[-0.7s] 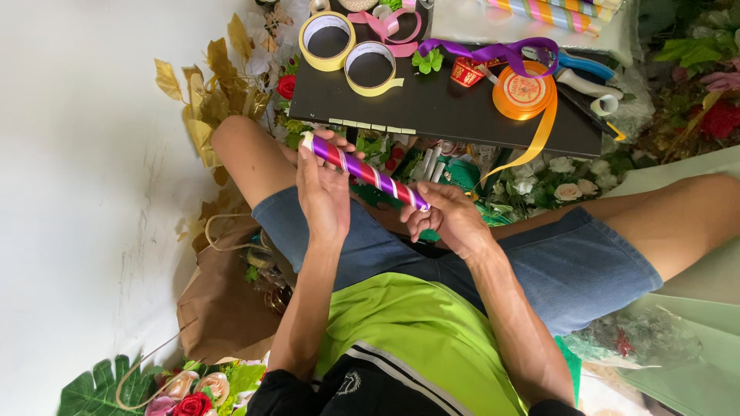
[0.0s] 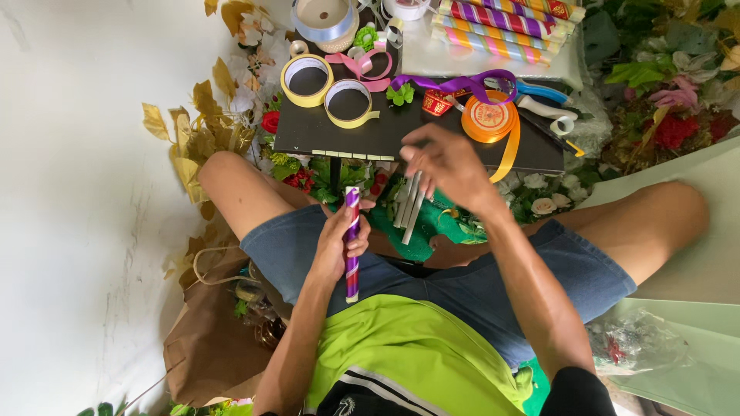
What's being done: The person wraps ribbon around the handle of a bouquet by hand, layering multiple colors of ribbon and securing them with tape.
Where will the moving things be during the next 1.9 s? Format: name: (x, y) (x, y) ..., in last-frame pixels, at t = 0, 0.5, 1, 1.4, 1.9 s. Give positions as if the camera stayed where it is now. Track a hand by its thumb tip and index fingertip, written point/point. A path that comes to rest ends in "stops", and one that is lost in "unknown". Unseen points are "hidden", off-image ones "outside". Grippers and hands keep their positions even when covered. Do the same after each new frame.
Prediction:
purple and red ribbon-wrapped tube: (351, 244) (349, 238) (348, 235) (397, 214) (401, 222)
thin translucent white ribbon strip: hidden hidden outside (429, 170) (433, 205)
left hand: (350, 208)/(371, 202) (341, 198)/(363, 200) (343, 198)/(362, 196) (425, 187)/(427, 173) (438, 204)/(440, 192)
right hand: (406, 154)/(405, 145) (466, 40)/(464, 43) (508, 7)/(510, 18) (435, 198)/(434, 192) (440, 223)/(432, 228)

